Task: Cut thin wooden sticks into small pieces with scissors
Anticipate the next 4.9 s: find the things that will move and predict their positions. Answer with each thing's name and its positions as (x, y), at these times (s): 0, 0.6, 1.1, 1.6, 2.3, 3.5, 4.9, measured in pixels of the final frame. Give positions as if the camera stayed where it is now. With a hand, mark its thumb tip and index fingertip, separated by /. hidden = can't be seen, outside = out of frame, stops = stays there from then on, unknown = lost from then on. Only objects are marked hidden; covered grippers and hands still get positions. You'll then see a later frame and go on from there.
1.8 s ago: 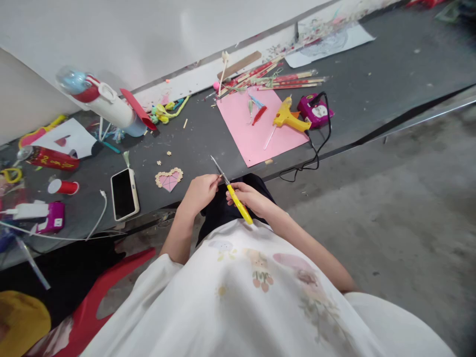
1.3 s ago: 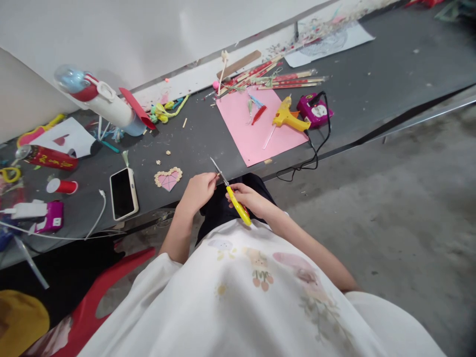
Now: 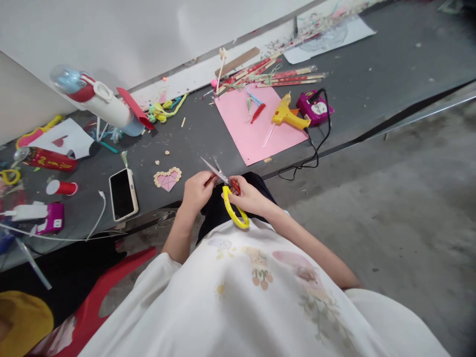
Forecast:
scissors with yellow and red handles: (228, 187) (228, 189) (227, 189) (227, 188) (225, 188) (213, 188) (198, 198)
thin wooden stick: (213, 177) (208, 177) (208, 175) (213, 178) (210, 174) (185, 183) (185, 189)
left hand: (215, 179)/(218, 179) (211, 177)/(214, 179) (211, 177)/(213, 178) (214, 180)/(217, 181) (210, 177)/(213, 175) (172, 194)/(177, 190) (180, 193)/(191, 188)
right hand: (224, 197)/(227, 181) (226, 199)/(227, 183) (225, 198)/(226, 183) (223, 196)/(225, 184) (220, 194)/(222, 185) (205, 191)/(211, 186) (193, 209)/(197, 191)

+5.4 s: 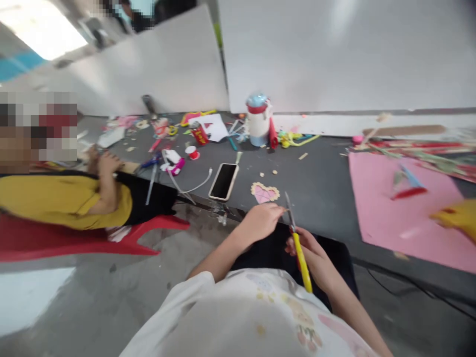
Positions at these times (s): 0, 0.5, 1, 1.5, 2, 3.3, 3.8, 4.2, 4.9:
scissors with yellow and red handles: (296, 237) (290, 240) (292, 243) (294, 246) (305, 244) (306, 231) (304, 233) (304, 231) (301, 233)
thin wooden stick: (286, 210) (279, 214) (276, 218) (282, 219) (293, 215) (298, 212) (293, 207) (296, 213) (292, 208)
left hand: (280, 214)/(285, 215) (273, 221)/(278, 218) (272, 227)/(276, 224) (277, 226)/(279, 226) (292, 220)/(292, 222) (296, 212)/(300, 215) (293, 208)/(294, 213) (295, 213)/(296, 219) (293, 208)/(293, 213)
right hand: (290, 242)/(291, 230) (285, 243)/(283, 235) unknown

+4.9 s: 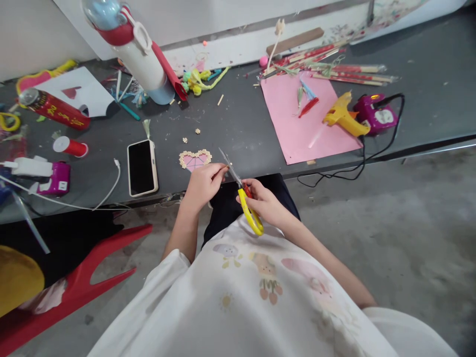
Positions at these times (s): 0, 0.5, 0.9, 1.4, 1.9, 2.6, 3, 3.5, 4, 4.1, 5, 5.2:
scissors with yellow and red handles: (242, 188) (244, 187) (245, 188) (244, 187) (245, 187) (249, 187) stops
thin wooden stick: (225, 169) (232, 174) (227, 167) (228, 167) (230, 166) (238, 169) (236, 166) (240, 171) stops
left hand: (225, 169)/(228, 173) (233, 175)/(234, 184) (229, 168)/(228, 180) (229, 167)/(230, 176) (231, 167)/(232, 176) (239, 172)/(241, 175) (237, 169)/(238, 174) (240, 174)/(243, 177) stops
right hand: (238, 198)/(239, 185) (238, 198)/(241, 180) (240, 199)/(241, 184) (239, 198)/(240, 183) (239, 199)/(241, 183) (242, 197)/(245, 182) stops

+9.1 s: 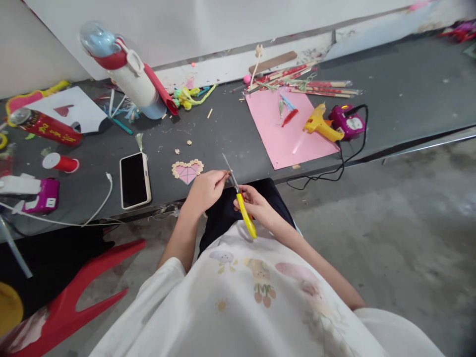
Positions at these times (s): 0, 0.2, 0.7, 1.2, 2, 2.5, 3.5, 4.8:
left hand: (228, 178)/(231, 180) (233, 183)/(237, 183) (232, 181)/(235, 183) (227, 178)/(230, 180) (231, 181)/(231, 191) (227, 176)/(226, 186) (227, 176)/(225, 187) (231, 177)/(230, 187)

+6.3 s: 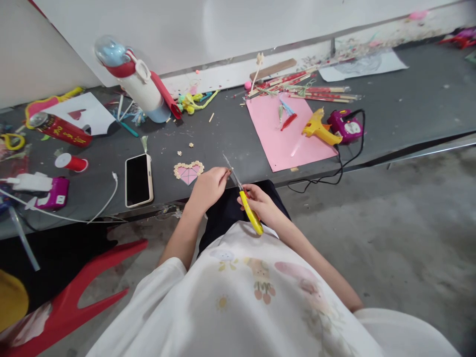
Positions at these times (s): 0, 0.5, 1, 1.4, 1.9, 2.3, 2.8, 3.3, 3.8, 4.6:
thin wooden stick: (228, 172) (233, 175) (232, 177) (231, 173) (235, 178) (230, 175) (236, 179) (230, 174) (228, 173) (230, 170)
left hand: (229, 174)/(229, 179) (231, 178)/(235, 178) (232, 179)/(235, 183) (231, 175)/(233, 181) (235, 180)/(234, 191) (231, 177)/(231, 186) (236, 181)/(236, 190) (231, 177)/(233, 182) stops
right hand: (236, 201)/(240, 189) (237, 201)/(242, 189) (240, 202)/(241, 189) (241, 201)/(242, 188) (241, 202)/(242, 185) (241, 203)/(241, 189) (239, 202)/(242, 186) (240, 203)/(241, 189) (243, 196)/(242, 193) (242, 211)/(244, 182)

